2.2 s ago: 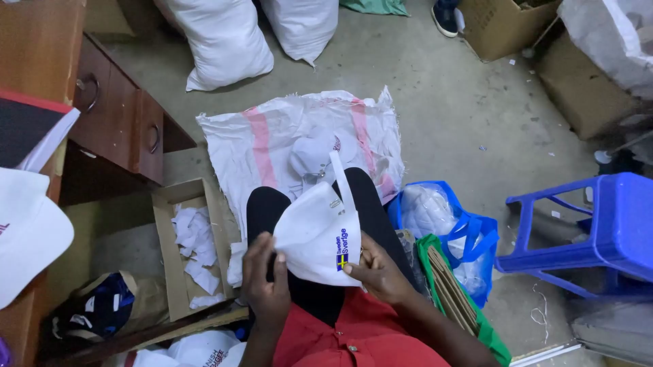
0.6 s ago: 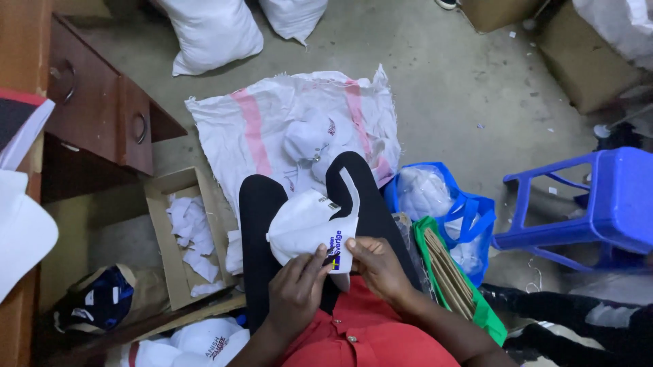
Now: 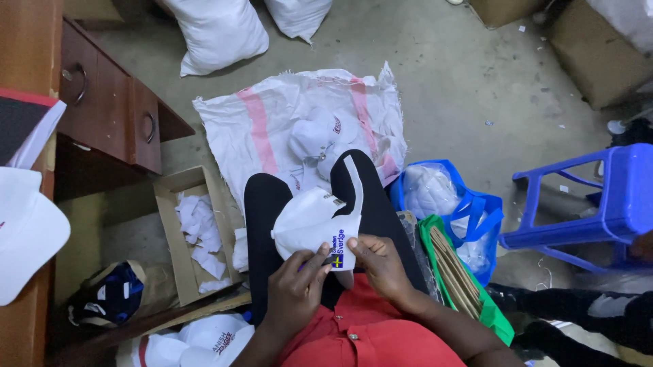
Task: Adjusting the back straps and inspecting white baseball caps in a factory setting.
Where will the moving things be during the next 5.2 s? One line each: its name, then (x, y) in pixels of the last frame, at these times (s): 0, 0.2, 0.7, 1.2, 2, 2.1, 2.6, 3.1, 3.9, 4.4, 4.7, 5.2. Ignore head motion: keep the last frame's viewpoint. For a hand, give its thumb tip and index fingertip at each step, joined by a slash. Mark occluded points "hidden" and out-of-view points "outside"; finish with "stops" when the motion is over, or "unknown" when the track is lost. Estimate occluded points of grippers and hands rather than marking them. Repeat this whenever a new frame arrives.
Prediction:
white cap with Swedish flag: (314, 228) (314, 230) (310, 229) (308, 233) (299, 238) (302, 244) (298, 241) (304, 231) stops
purple thread snips: (328, 260) (326, 263) (319, 256) (312, 258) (269, 267) (268, 270) (267, 280) (314, 256) (317, 260) (311, 265) (312, 266) (310, 259)
left hand: (324, 270)/(326, 245) (320, 271)/(329, 247) (321, 266)/(320, 245) (321, 266)/(320, 247) (290, 256)/(299, 241) (227, 249)/(214, 225) (290, 284)/(281, 252) (321, 272)/(316, 246) (323, 274)/(321, 248) (316, 277)/(316, 251) (316, 278)/(320, 249) (316, 273)/(314, 246)
right hand: (353, 242)/(344, 258) (353, 242)/(342, 256) (345, 256)/(334, 255) (346, 252)/(333, 251) (331, 260)/(321, 247) (332, 263)/(323, 242) (328, 260)/(318, 259) (339, 258)/(331, 257) (336, 264)/(329, 258) stops

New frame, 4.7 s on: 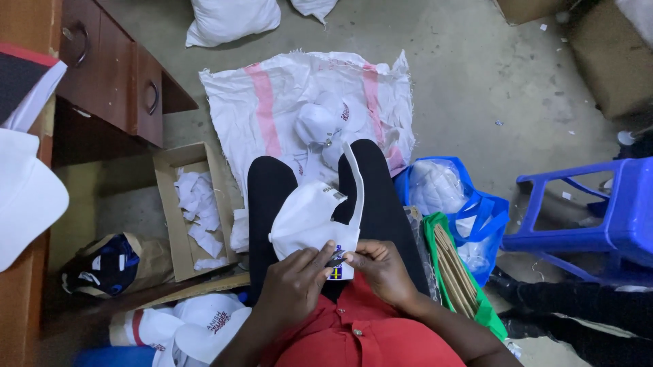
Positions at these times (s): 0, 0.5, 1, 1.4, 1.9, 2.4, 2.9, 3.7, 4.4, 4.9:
white cap with Swedish flag: (311, 222) (314, 223) (313, 227) (330, 214) (293, 241) (296, 252) (316, 200) (322, 205) (318, 204) (317, 207)
purple thread snips: (333, 261) (330, 253) (293, 258) outside outside stops
left hand: (326, 270)/(331, 241) (325, 265)/(326, 238) (312, 263)/(313, 238) (27, 273)/(16, 273) (194, 230)/(207, 215) (356, 266)/(382, 266) (316, 242)/(324, 220) (329, 261)/(336, 245) (322, 242)/(322, 246) (328, 251)/(326, 258)
right hand: (348, 257)/(337, 253) (350, 256)/(339, 253) (349, 255)/(339, 245) (360, 235)/(354, 221) (328, 268)/(327, 267) (347, 194)/(312, 221) (342, 224)/(332, 213) (346, 235)/(341, 225) (339, 234)/(331, 226) (334, 239)/(329, 232)

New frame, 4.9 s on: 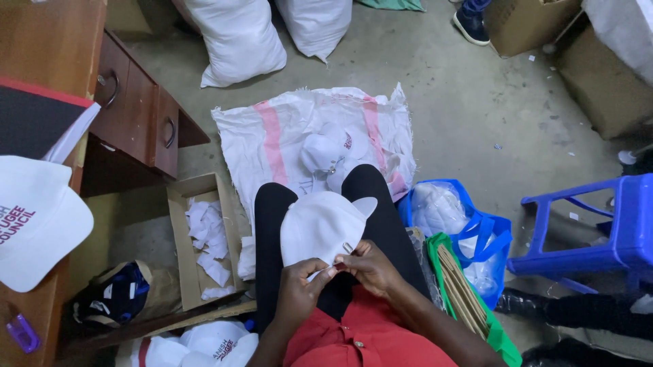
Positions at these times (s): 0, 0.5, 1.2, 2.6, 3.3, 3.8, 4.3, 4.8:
white cap with Swedish flag: (321, 228) (323, 227) (324, 227) (316, 228) (332, 226) (331, 227) (341, 222) (344, 222)
left hand: (333, 271)/(331, 278) (333, 267)/(326, 263) (333, 268)/(336, 269) (328, 272)/(321, 275) (316, 274)/(306, 278) (324, 269)/(317, 274) (319, 265)/(310, 270) (322, 264)/(312, 269)
right hand: (339, 259)/(334, 253) (339, 261)/(334, 252) (345, 260)/(340, 248) (339, 260)/(328, 234) (327, 284)/(325, 267) (326, 280)/(328, 268) (334, 272)/(333, 257) (333, 272)/(334, 259)

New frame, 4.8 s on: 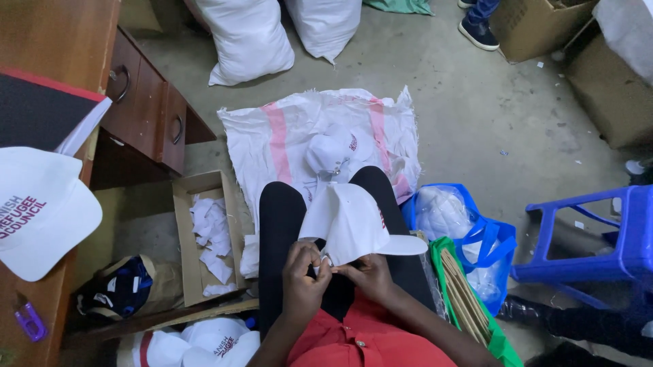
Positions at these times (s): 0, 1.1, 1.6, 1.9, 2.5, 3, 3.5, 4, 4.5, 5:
white cap with Swedish flag: (349, 222) (347, 225) (341, 222) (337, 226) (335, 225) (326, 225) (317, 230) (344, 259) (308, 220) (309, 259)
left hand: (327, 263)/(317, 268) (332, 260)/(322, 257) (346, 271)/(337, 253) (347, 273)/(344, 254) (343, 271)/(327, 258) (338, 260)/(321, 243) (305, 242)/(301, 240) (282, 232)/(278, 214) (261, 221)/(268, 228) (306, 270)/(302, 234)
right hand: (337, 273)/(339, 259) (333, 273)/(343, 274) (346, 257)/(349, 237) (353, 252)/(344, 238) (349, 243)/(344, 232) (351, 231)/(348, 229) (352, 227)/(334, 224) (371, 239)/(350, 232) (397, 200)/(387, 187) (336, 275)/(359, 278)

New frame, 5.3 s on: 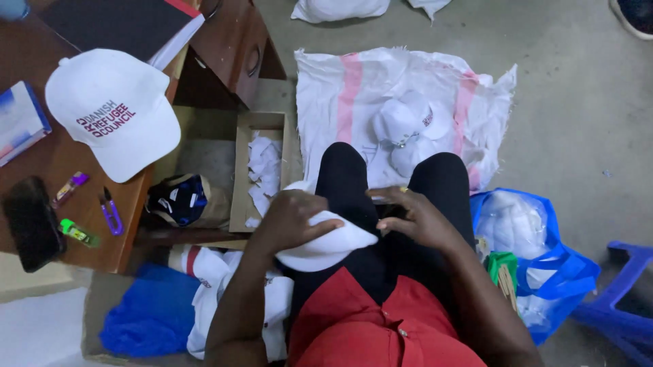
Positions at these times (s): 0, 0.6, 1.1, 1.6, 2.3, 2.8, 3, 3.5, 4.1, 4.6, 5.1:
stack of white logo caps: (400, 119) (400, 119) (332, 116) (336, 93) (374, 141) (360, 149) (357, 157) (371, 146) (379, 240) (384, 247) (387, 272)
left hand: (339, 224)/(320, 216) (269, 216)/(265, 220) (315, 135)/(328, 143) (343, 110)/(311, 93) (364, 156)/(358, 160) (350, 165)/(329, 166) (343, 169)/(314, 176) (364, 158)/(359, 149) (367, 196)/(376, 187) (337, 189)/(345, 187) (394, 343)/(393, 316)
right hand: (375, 230)/(368, 196) (358, 201)/(355, 193) (363, 182)/(359, 181) (351, 178)/(348, 181) (373, 165)/(368, 168) (387, 170)/(381, 174) (392, 168)/(386, 173) (408, 164)/(406, 163) (404, 252)/(419, 240) (417, 243)/(431, 242) (426, 276)/(442, 271)

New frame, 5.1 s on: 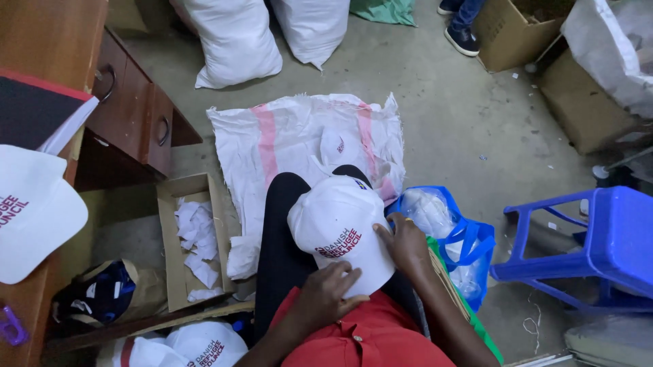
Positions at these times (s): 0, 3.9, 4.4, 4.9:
stack of white logo caps: (341, 232) hidden hidden (353, 183)
left hand: (356, 296)/(352, 271) (324, 174)/(323, 205) (327, 180)/(324, 210) (328, 191)/(329, 197)

